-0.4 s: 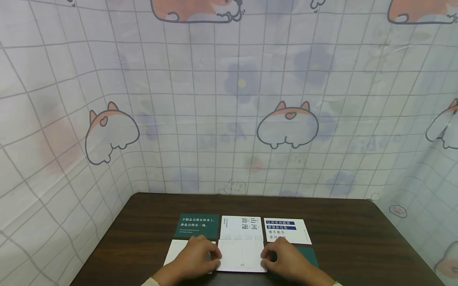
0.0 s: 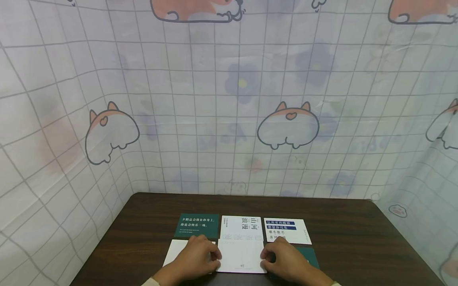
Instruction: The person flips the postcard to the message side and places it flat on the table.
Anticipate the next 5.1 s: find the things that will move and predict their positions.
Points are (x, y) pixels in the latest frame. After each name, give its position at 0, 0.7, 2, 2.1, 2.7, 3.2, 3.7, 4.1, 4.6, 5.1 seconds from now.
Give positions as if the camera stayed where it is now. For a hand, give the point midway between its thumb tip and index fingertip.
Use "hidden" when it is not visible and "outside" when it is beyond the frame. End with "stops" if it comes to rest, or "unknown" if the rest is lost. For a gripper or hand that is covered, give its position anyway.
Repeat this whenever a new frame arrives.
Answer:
left hand: (221, 258) (220, 260) (222, 257) (223, 257) (231, 254) (238, 254) (245, 252) (249, 251) (252, 250) (257, 253)
right hand: (259, 258) (258, 261) (261, 258) (262, 257) (267, 257) (270, 258) (275, 255) (278, 255) (283, 255) (288, 254)

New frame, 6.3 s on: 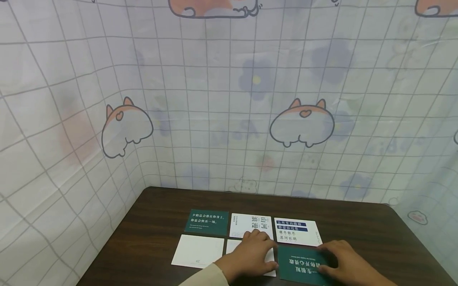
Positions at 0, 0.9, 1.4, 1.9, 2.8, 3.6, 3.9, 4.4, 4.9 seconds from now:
green postcard with white back: (303, 264) (304, 265) (303, 264) (303, 265) (303, 263) (305, 262) (306, 261) (306, 258) (308, 255)
right hand: (312, 255) (317, 257) (317, 256) (316, 257) (317, 255) (322, 250) (323, 249) (329, 251) (330, 250)

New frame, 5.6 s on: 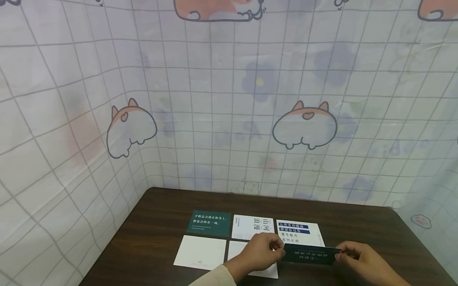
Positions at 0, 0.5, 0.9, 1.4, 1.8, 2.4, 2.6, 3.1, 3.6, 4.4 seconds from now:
green postcard with white back: (311, 254) (312, 255) (313, 256) (311, 258) (311, 262) (308, 264) (308, 265) (308, 266) (307, 266) (304, 264)
left hand: (281, 247) (281, 249) (282, 251) (283, 250) (284, 256) (283, 261) (283, 261) (284, 262) (283, 265) (277, 258)
right hand: (331, 251) (332, 252) (333, 253) (332, 256) (330, 260) (327, 263) (326, 264) (324, 265) (324, 267) (317, 257)

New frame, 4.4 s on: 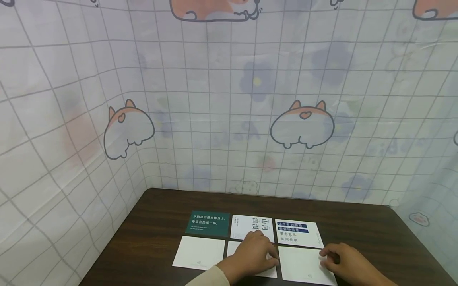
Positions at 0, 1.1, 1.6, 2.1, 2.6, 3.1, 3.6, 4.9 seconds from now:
left hand: (275, 257) (252, 240) (241, 234) (230, 229) (220, 225) (210, 222) (204, 221) (193, 216)
right hand: (316, 256) (296, 241) (288, 233) (277, 227) (269, 224) (263, 223) (256, 222) (239, 218)

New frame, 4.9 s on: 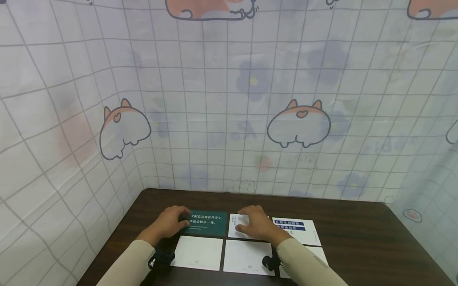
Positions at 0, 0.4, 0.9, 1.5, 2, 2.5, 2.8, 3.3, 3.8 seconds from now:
right hand: (236, 217) (232, 216) (227, 215) (224, 216) (223, 217) (223, 216) (223, 216) (224, 215) (226, 210)

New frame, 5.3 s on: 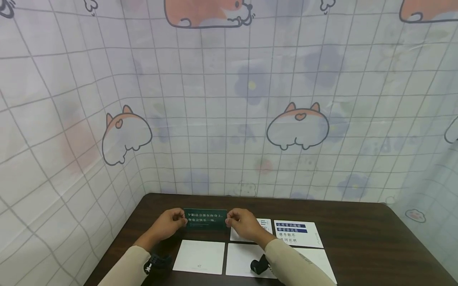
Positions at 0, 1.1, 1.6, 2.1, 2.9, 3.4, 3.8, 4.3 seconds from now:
left hand: (187, 217) (189, 217) (190, 221) (190, 223) (190, 224) (193, 220) (201, 219) (209, 220)
right hand: (226, 217) (225, 218) (224, 223) (224, 226) (223, 226) (227, 222) (234, 221) (241, 220)

